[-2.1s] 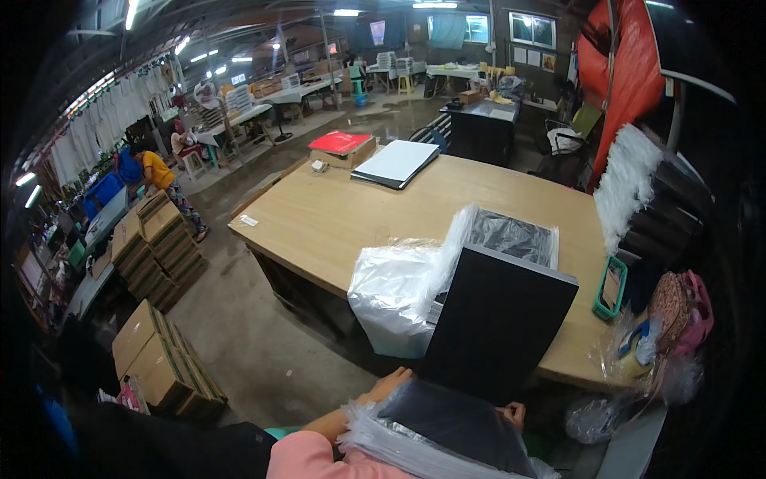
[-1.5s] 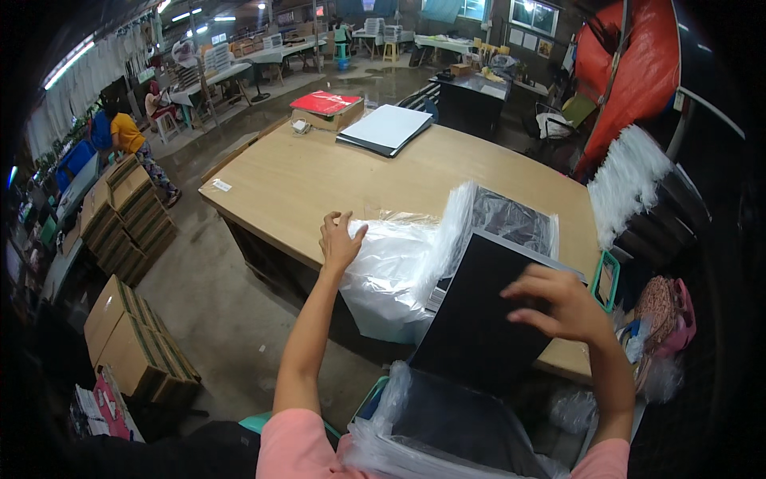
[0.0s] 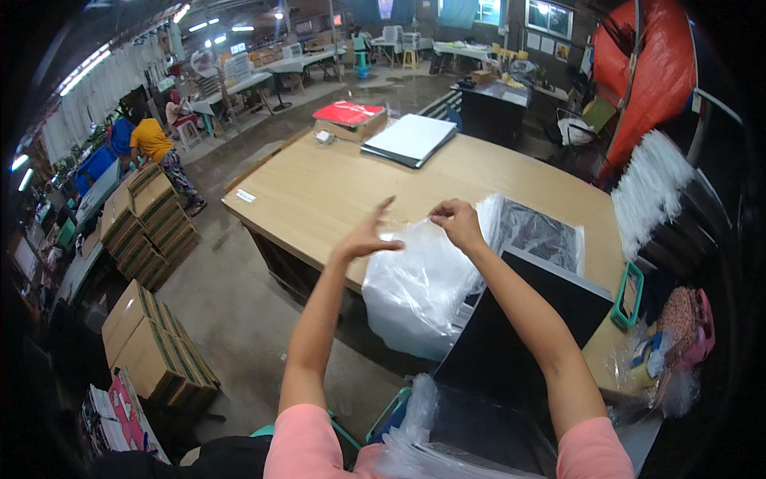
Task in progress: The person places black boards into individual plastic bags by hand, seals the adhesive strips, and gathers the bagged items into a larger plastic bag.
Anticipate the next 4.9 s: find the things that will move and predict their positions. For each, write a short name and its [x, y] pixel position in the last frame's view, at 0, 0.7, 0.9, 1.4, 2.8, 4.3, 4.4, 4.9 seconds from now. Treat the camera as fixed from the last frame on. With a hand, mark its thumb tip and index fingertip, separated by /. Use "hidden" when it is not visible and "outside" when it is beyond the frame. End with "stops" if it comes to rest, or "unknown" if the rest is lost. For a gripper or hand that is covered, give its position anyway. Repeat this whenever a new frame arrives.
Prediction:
black board with grey back: [515, 341] [515, 341] [515, 341] [515, 341] [503, 380] [512, 417] [503, 428] [496, 443]
clear plastic bag: [416, 281] [415, 289] [410, 297] [494, 335] [541, 363] [514, 418] [504, 429] [494, 440]
left hand: [400, 239]/[393, 209] [429, 241]/[436, 261] [396, 268]/[406, 297] [434, 357]/[444, 357] [497, 340]/[490, 342] [425, 377]/[428, 377] [421, 381]/[422, 382] [351, 303]/[348, 305]
right hand: [432, 217]/[432, 214] [430, 219]/[429, 218] [453, 318]/[454, 324] [546, 355]/[533, 365] [624, 372]/[623, 369] [544, 421]/[539, 423] [533, 418]/[531, 419] [535, 423]/[544, 424]

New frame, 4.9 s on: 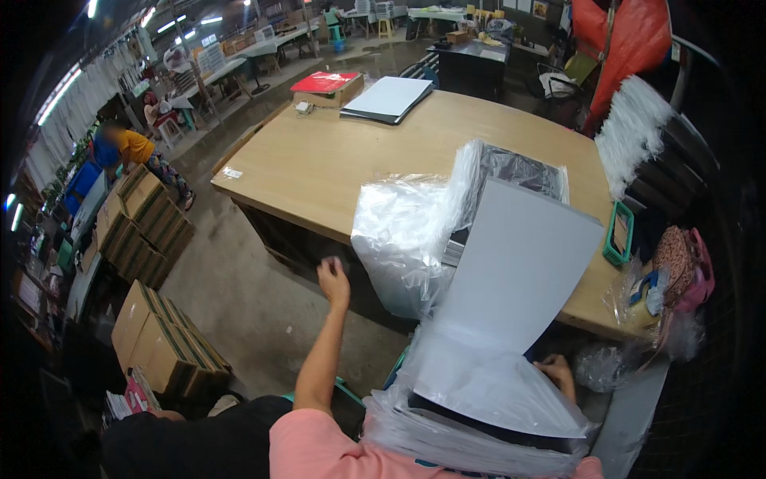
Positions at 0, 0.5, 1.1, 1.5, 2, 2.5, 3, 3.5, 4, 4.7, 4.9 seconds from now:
black board with grey back: [517, 266] [517, 266] [517, 266] [517, 266] [517, 266] [517, 266] [517, 266] [517, 266] [508, 279] [479, 372] [485, 372]
clear plastic bag: [401, 239] [400, 234] [398, 241] [397, 242] [404, 251] [483, 298] [552, 319] [494, 298] [530, 246] [479, 366] [485, 368]
left hand: [337, 259]/[335, 261] [381, 183]/[377, 179] [395, 208]/[384, 199] [389, 186]/[378, 184] [410, 226]/[414, 252] [426, 269]/[462, 290] [466, 362]/[489, 338] [406, 227]/[449, 241] [463, 236]/[469, 233] [421, 313]/[416, 319] [413, 313]/[409, 317]
right hand: [536, 365]/[546, 366] [463, 256]/[463, 237] [400, 180]/[398, 171] [403, 190]/[402, 182] [401, 215]/[399, 218] [579, 263]/[552, 264] [620, 294]/[582, 300] [613, 330]/[574, 345] [601, 256]/[601, 253] [528, 358]/[528, 359] [522, 355]/[526, 356]

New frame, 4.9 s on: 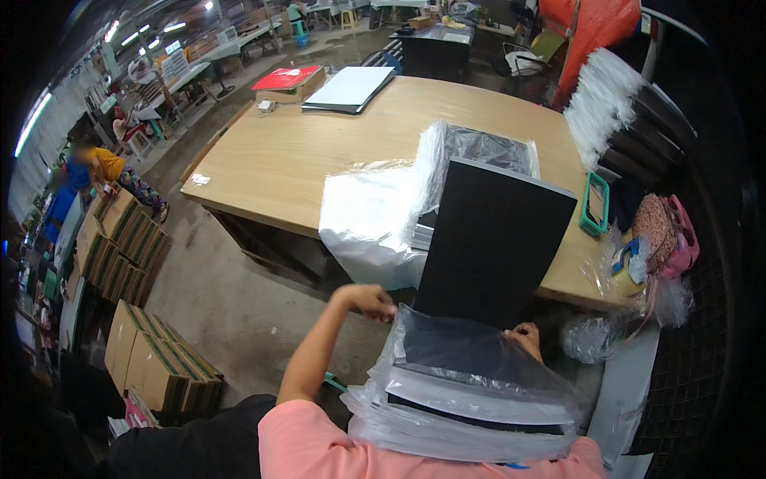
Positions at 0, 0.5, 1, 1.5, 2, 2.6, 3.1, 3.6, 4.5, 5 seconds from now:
black board with grey back: [493, 245] [493, 245] [493, 245] [493, 245] [493, 245] [493, 245] [486, 250] [495, 280] [490, 360] [480, 359]
clear plastic bag: [369, 225] [368, 225] [363, 216] [364, 212] [368, 234] [420, 280] [500, 205] [498, 275] [490, 355] [479, 356]
clear plastic bag: hidden hidden hidden hidden hidden [362, 195] [362, 195] [362, 195] [362, 195] [355, 210]
left hand: [392, 301]/[389, 305] [335, 173]/[329, 162] [333, 168]/[331, 162] [353, 160]/[345, 143] [366, 217]/[367, 235] [286, 264]/[314, 259] [428, 188]/[450, 158] [428, 238]/[433, 249] [351, 252]/[352, 259] [347, 173]/[338, 167]
right hand: [509, 334]/[514, 334] [511, 291]/[521, 274] [362, 169]/[363, 161] [366, 151]/[365, 150] [360, 191]/[363, 194] [578, 322]/[547, 341] [572, 211]/[571, 204] [580, 289]/[570, 293] [516, 335]/[522, 337] [420, 202]/[415, 186]

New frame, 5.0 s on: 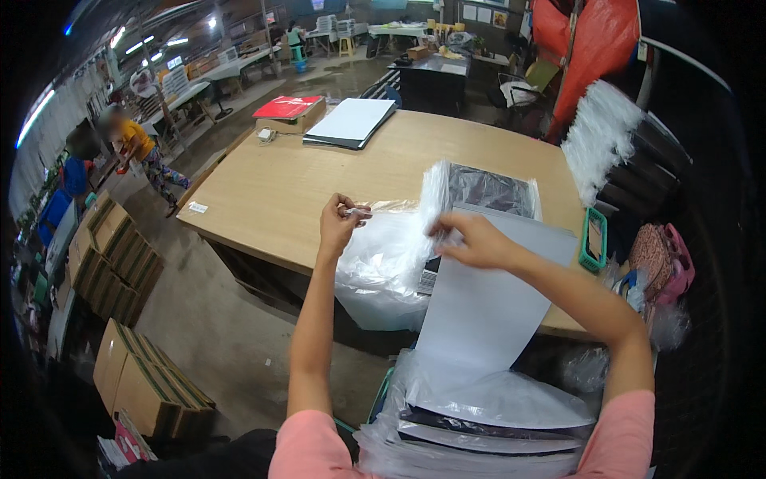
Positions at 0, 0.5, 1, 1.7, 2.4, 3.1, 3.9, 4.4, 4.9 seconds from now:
black board with grey back: [491, 297] [491, 297] [491, 297] [491, 297] [494, 300] [496, 342] [497, 387] [484, 380] [484, 380]
clear plastic bag: [383, 263] [377, 255] [377, 258] [435, 331] [514, 266] [497, 342] [491, 384] [478, 377] [478, 377]
left hand: [362, 213]/[353, 206] [369, 215]/[358, 199] [368, 216]/[360, 202] [315, 303]/[355, 315] [450, 237]/[451, 207] [418, 316]/[419, 322] [378, 346]/[368, 343] [348, 228]/[344, 224] [368, 216]/[361, 217]
right hand: [439, 250]/[434, 234] [384, 197]/[384, 196] [376, 209]/[376, 207] [530, 387]/[511, 388] [574, 279]/[576, 270] [561, 359]/[553, 363] [529, 376]/[534, 377] [510, 320]/[514, 301] [388, 226]/[376, 202]

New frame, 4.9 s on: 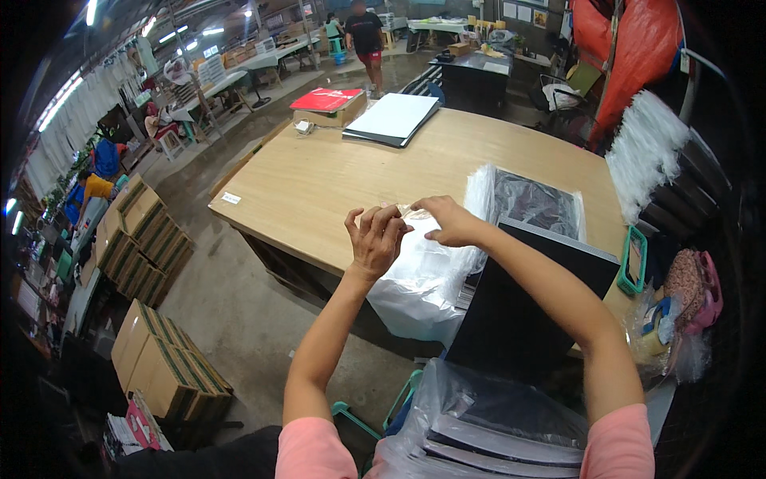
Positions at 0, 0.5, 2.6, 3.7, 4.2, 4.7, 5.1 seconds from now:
black board with grey back: [527, 314] [527, 314] [527, 314] [527, 314] [527, 314] [527, 314] [543, 315]
clear plastic bag: [419, 278] [419, 271] [455, 245] [451, 208] [536, 322] [585, 326] [599, 285]
left hand: [406, 224]/[399, 225] [394, 230]/[391, 227] [412, 213]/[405, 200] [303, 209]/[347, 204] [428, 326]/[454, 317] [479, 319]/[483, 300] [477, 281]/[506, 248]
right hand: [426, 235]/[415, 208] [425, 242]/[420, 214] [416, 220]/[417, 209] [472, 240]/[467, 260] [599, 359]/[576, 369] [622, 357]/[615, 360] [622, 300]/[624, 282]

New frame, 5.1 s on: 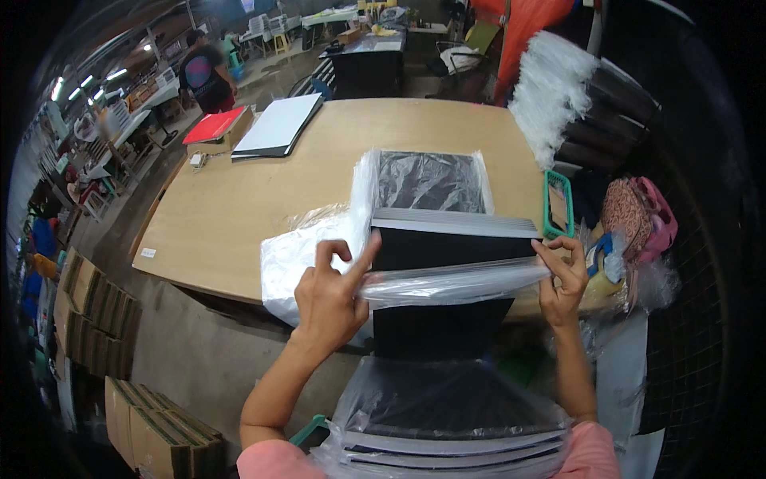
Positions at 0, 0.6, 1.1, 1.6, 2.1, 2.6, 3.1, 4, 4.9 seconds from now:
black board with grey back: [443, 302] [441, 343] [459, 367] [477, 388] [451, 400] stops
clear plastic bag: [452, 285] [454, 316] [459, 366] [473, 383] [450, 395] stops
clear plastic bag: [293, 263] [293, 263] [293, 263] [293, 263] [288, 307] [274, 302] [259, 301] [410, 374] [461, 268]
left hand: [359, 283]/[376, 243] [363, 315]/[378, 295] [362, 348]/[368, 359] [353, 355]/[356, 362] [275, 245]/[272, 241] [286, 230]/[271, 211] [293, 231]/[283, 214] [343, 413]/[362, 398] [351, 281]/[382, 246]
right hand: [543, 260]/[538, 241] [554, 295]/[548, 279] [516, 364]/[510, 366] [504, 362]/[510, 363] [393, 277]/[401, 261] [300, 217]/[302, 212] [303, 219]/[300, 218] [468, 349]/[466, 371] [549, 266]/[544, 246]

